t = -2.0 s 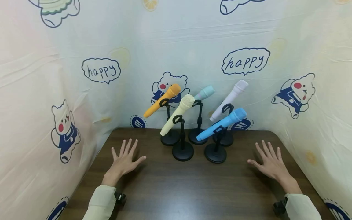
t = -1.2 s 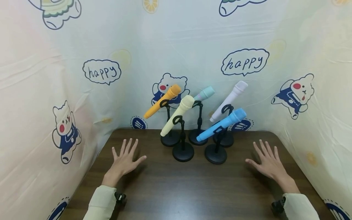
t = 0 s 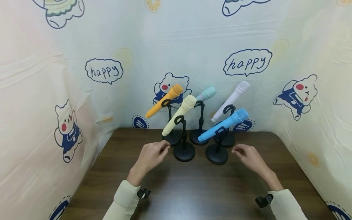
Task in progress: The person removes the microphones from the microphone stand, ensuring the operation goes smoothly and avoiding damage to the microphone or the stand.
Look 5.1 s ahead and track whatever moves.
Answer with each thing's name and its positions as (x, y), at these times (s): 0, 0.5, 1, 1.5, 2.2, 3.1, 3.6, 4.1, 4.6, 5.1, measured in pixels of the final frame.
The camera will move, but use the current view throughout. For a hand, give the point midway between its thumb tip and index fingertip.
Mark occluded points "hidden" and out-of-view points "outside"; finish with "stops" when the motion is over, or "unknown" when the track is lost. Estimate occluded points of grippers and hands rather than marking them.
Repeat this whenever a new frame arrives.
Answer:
blue toy microphone: (224, 126) (224, 126) (224, 126) (224, 125) (224, 127) (222, 132) (216, 135) (208, 138) (202, 141) (201, 142)
short black microphone stand: (218, 148) (218, 148) (218, 148) (218, 148) (217, 150) (215, 156) (209, 161) (202, 165) (197, 167) (196, 168)
left hand: (164, 148) (188, 144) (199, 137) (208, 130) (215, 130) (212, 135) (204, 138) (197, 141) (190, 144) (189, 146)
right hand: (228, 152) (222, 147) (221, 143) (216, 138) (214, 142) (211, 145) (205, 149) (197, 152) (191, 155) (190, 156)

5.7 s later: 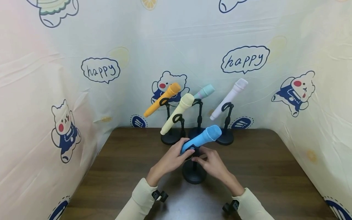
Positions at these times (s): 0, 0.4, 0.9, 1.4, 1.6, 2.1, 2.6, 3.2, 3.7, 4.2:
blue toy microphone: (199, 141) (198, 140) (196, 140) (190, 141) (188, 142) (185, 144) stops
left hand: (187, 146) (186, 146) (186, 146) (184, 147) (183, 147) (182, 148) (181, 148) (183, 149) (181, 139) (183, 137)

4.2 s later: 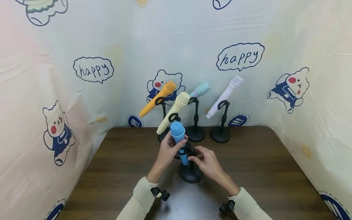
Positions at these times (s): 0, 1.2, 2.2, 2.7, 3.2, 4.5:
blue toy microphone: (180, 144) (180, 143) (181, 143) (180, 141) (179, 136) (158, 113)
left hand: (179, 136) (178, 135) (179, 135) (178, 133) (176, 127) (153, 99)

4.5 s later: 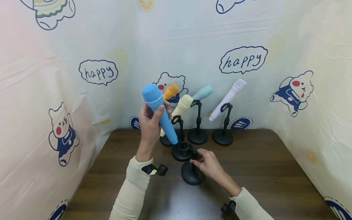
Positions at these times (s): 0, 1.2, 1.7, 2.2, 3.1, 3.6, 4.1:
blue toy microphone: (162, 114) (137, 119) (134, 124) (129, 131) (120, 149) (114, 154) (109, 160)
short black microphone stand: (193, 166) (193, 166) (194, 166) (202, 165) (229, 155) (242, 150) (253, 146)
left hand: (156, 101) (137, 104) (135, 109) (129, 118) (121, 134) (117, 138) (113, 144)
right hand: (187, 160) (186, 160) (187, 161) (197, 159) (226, 148) (240, 142) (251, 138)

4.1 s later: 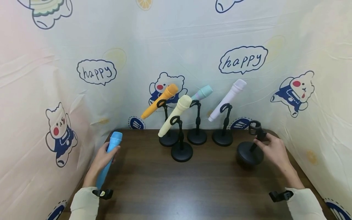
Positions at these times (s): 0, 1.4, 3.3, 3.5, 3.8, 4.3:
blue toy microphone: (108, 161) (97, 171) (98, 174) stops
short black microphone stand: (253, 147) (271, 140) stops
left hand: (111, 145) (96, 157) (97, 160) (98, 158) (100, 153) (118, 141)
right hand: (251, 139) (271, 133) (276, 134) (275, 137) (264, 138) (248, 133)

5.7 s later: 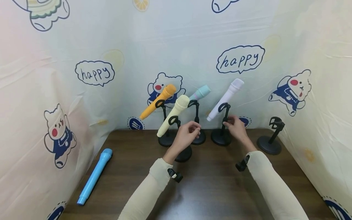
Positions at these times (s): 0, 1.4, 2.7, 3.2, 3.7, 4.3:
lavender toy microphone: (225, 99) (227, 101) (218, 112) (212, 116) (206, 122) (199, 127)
tall black microphone stand: (223, 126) (224, 130) (215, 144) (209, 150) (204, 156) (199, 160)
right hand: (222, 119) (219, 123) (209, 137) (203, 142) (198, 149) (191, 154)

